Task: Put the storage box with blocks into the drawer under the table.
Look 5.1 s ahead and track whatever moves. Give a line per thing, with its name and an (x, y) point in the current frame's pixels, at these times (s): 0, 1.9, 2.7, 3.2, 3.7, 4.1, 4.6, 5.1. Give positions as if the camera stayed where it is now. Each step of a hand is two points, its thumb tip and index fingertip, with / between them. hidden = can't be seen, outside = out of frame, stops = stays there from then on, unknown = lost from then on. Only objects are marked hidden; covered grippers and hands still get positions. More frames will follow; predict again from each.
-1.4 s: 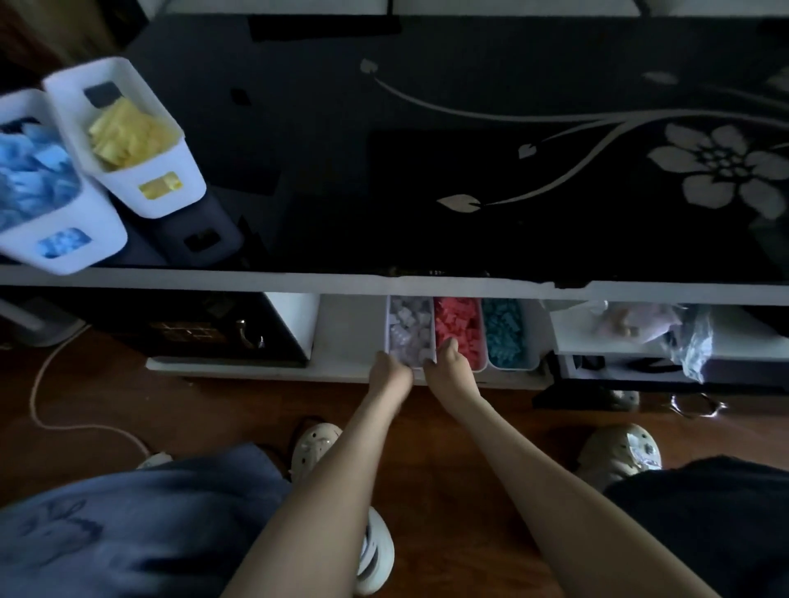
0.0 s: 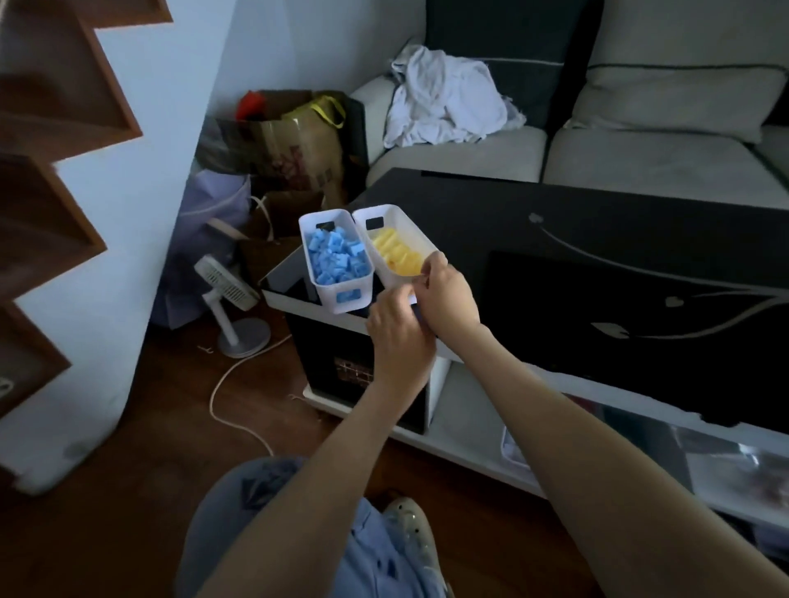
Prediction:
white box of yellow blocks: (397, 249) (483, 423) (483, 406) (483, 415) stops
white box of blue blocks: (337, 260) (337, 260) (337, 260) (337, 260) (344, 261) (415, 312) (443, 411) (533, 493)
left hand: (422, 306)/(416, 289) (466, 452)/(467, 442) (467, 442)/(472, 448) (418, 308)/(410, 273) (370, 294)/(369, 279) (466, 370)/(469, 339) (557, 516)/(538, 493) (503, 514)/(501, 508)
right hand: (423, 276)/(426, 272) (495, 465)/(490, 460) (477, 448)/(470, 441) (427, 374)/(416, 349) (436, 336)/(434, 324) (465, 348)/(453, 371) (505, 488)/(487, 488) (620, 540)/(575, 493)

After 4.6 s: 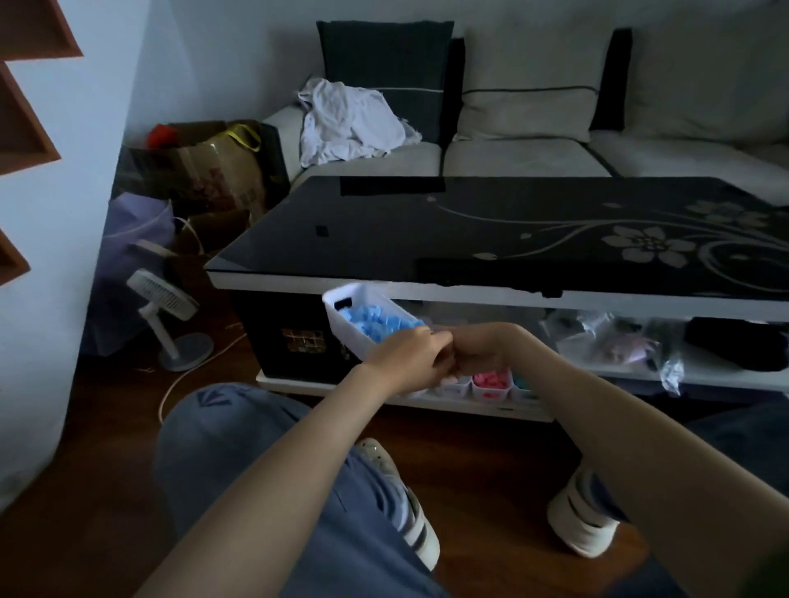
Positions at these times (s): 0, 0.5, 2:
white box of blue blocks: (374, 324) (454, 383) (462, 350)
left hand: (453, 355)/(442, 349) (429, 390)/(428, 389) (455, 352)/(459, 343)
right hand: (421, 354)/(409, 357) (508, 388)/(478, 369) (506, 357)/(505, 361)

